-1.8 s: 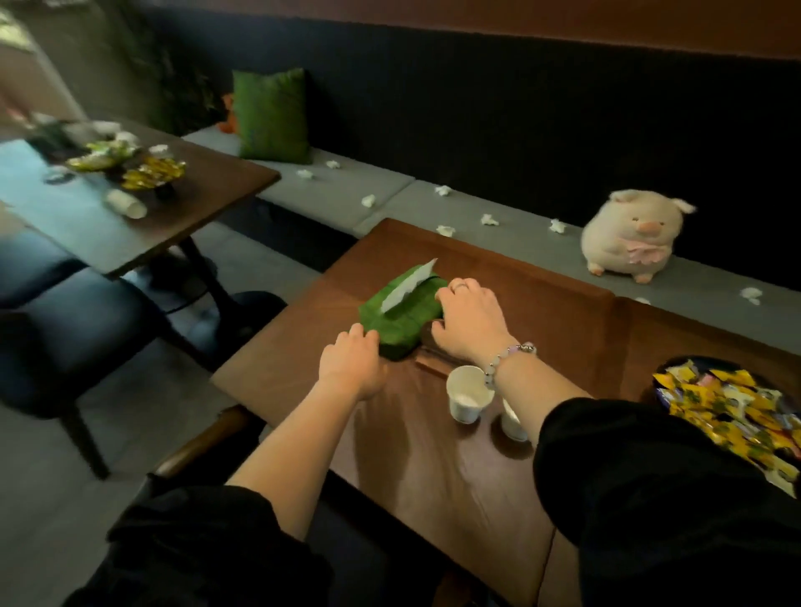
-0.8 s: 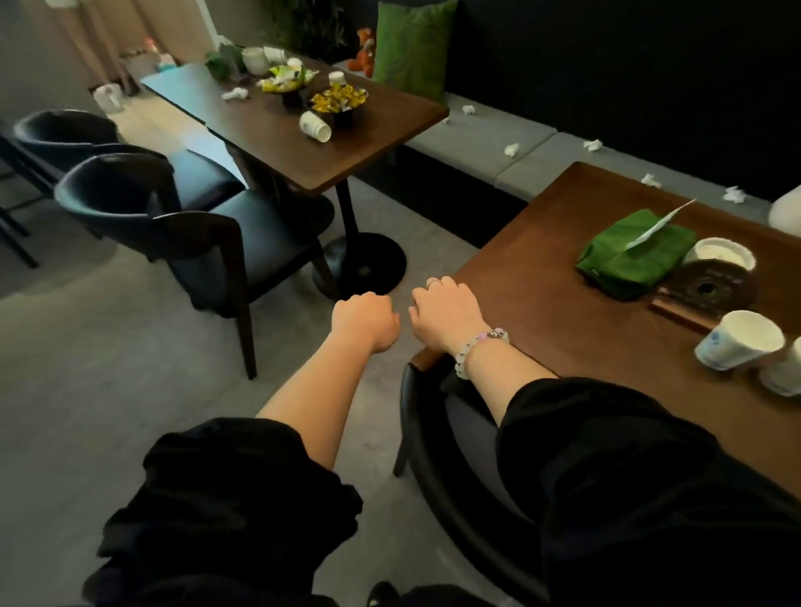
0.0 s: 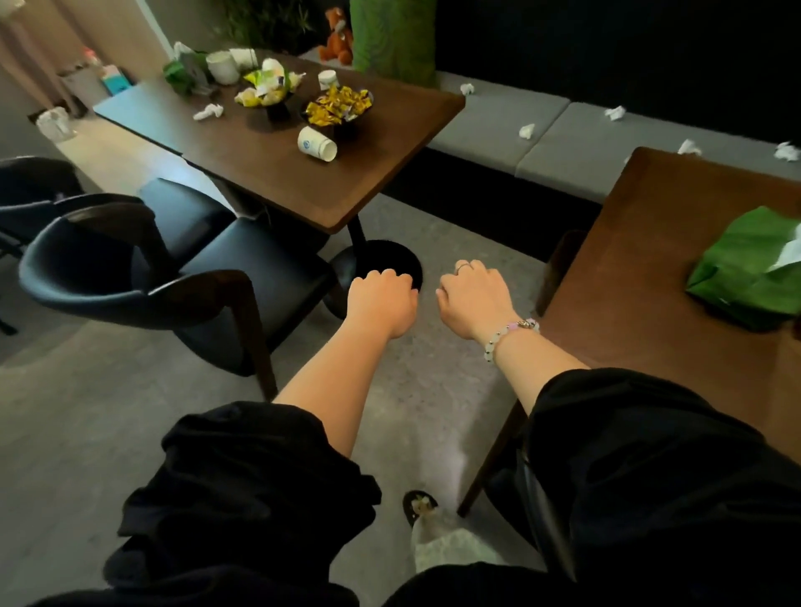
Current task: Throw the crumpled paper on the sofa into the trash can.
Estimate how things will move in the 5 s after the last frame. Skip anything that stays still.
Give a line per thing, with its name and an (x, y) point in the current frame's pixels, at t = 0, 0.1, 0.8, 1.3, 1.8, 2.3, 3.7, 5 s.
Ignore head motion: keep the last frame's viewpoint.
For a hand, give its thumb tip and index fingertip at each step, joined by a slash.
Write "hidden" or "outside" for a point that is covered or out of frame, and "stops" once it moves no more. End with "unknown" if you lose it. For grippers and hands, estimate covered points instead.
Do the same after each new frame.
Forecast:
small brown trash can: (559, 269) (559, 269) (559, 269) (559, 269) (559, 269) (559, 269) (559, 269) (613, 302)
left hand: (414, 281)/(401, 283) (417, 261)/(404, 265) (436, 152)/(430, 160) (506, 122)/(501, 129) (560, 69)/(553, 80) (603, 48)/(594, 59) (715, 76)/(707, 86) (704, 176)/(697, 185)
right hand: (438, 281)/(448, 282) (444, 262)/(453, 264) (453, 157)/(463, 167) (523, 117)/(533, 128) (582, 68)/(586, 79) (617, 57)/(622, 68) (714, 92)/(717, 107) (661, 198)/(658, 216)

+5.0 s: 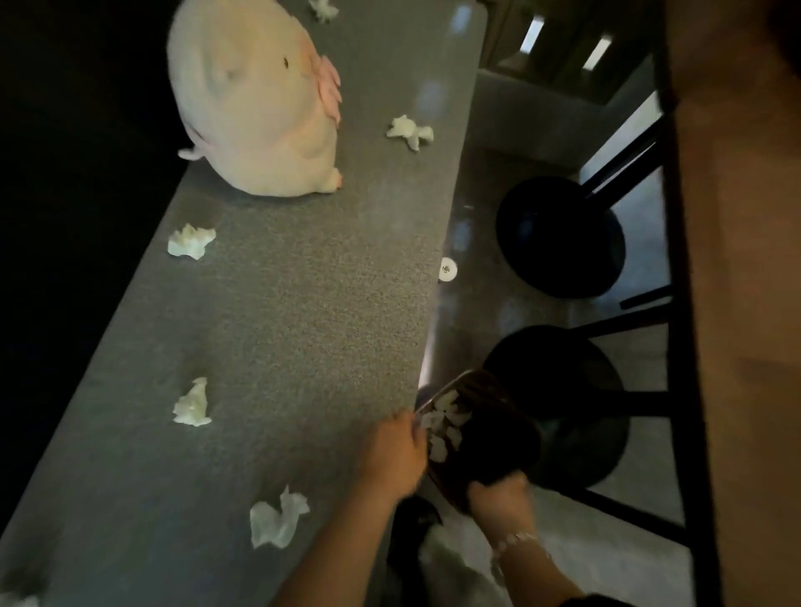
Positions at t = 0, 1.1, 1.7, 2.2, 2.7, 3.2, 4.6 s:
small brown trash can: (477, 438) outside hidden hidden hidden hidden hidden
right hand: (471, 487)/(495, 476) outside unknown

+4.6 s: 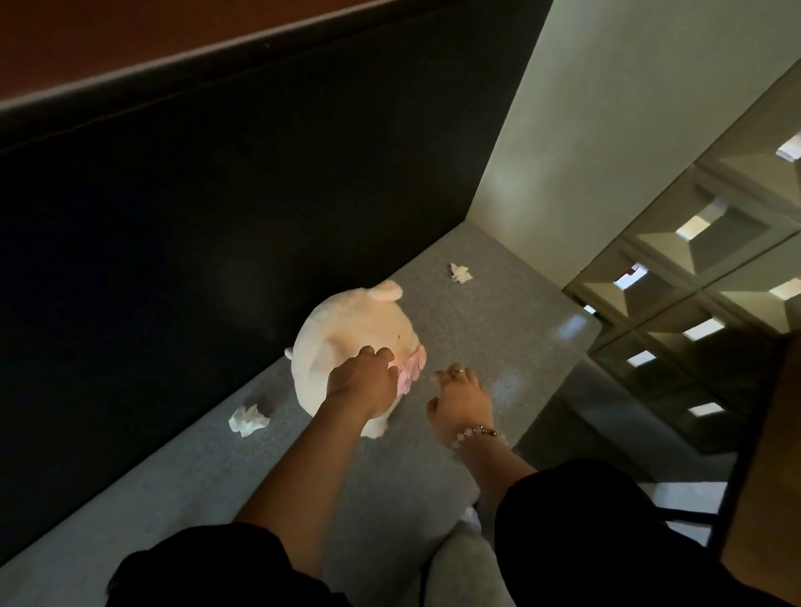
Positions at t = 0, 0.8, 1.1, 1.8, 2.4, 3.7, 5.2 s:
left hand: (394, 360)/(389, 351) (488, 412)/(473, 384) (483, 424)/(469, 392) (459, 398)/(462, 390) (461, 367)/(450, 383) (450, 291)/(438, 292) (418, 437)/(396, 433)
right hand: (432, 396)/(434, 367) (527, 385)/(533, 363) (517, 388)/(526, 370) (483, 362)/(490, 344) (447, 295)/(452, 259) (473, 272)/(474, 269) (479, 424)/(481, 413)

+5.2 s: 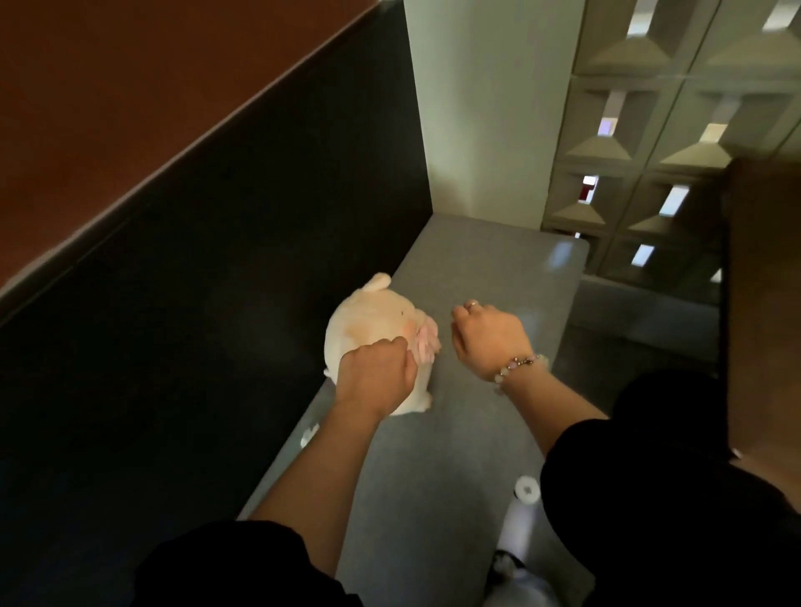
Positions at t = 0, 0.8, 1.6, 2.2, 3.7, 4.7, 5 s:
left hand: (409, 343)/(397, 351) outside outside outside outside outside outside
right hand: (454, 319)/(458, 315) outside outside outside outside outside outside

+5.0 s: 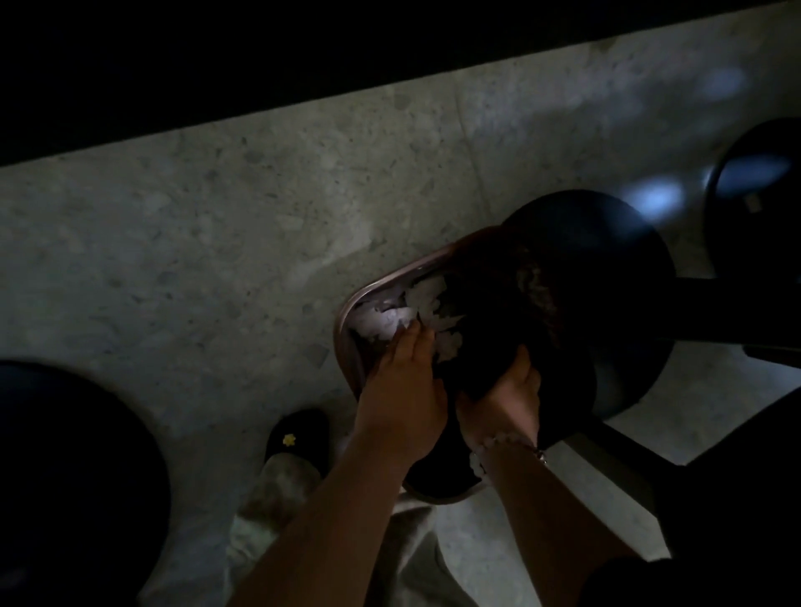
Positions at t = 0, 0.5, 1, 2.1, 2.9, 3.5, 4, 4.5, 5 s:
left hand: (442, 358)/(427, 303) (303, 491)/(293, 373) unknown
right hand: (450, 376)/(523, 341) outside unknown

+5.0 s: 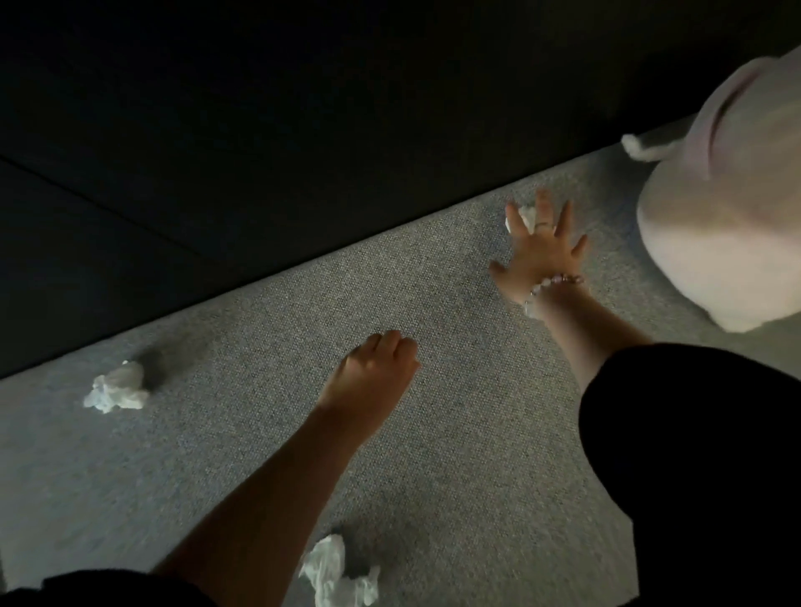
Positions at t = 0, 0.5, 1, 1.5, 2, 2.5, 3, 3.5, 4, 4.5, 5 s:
crumpled white paper: (523, 219) hidden hidden hidden hidden hidden hidden hidden hidden hidden outside
left hand: (403, 352)/(395, 360) (396, 362)/(386, 361) (369, 397)/(362, 393) (151, 573)/(176, 529) outside unknown
right hand: (488, 261)/(511, 196) (476, 264)/(516, 241) (415, 325)/(443, 359) (273, 504)/(305, 486) outside outside unknown

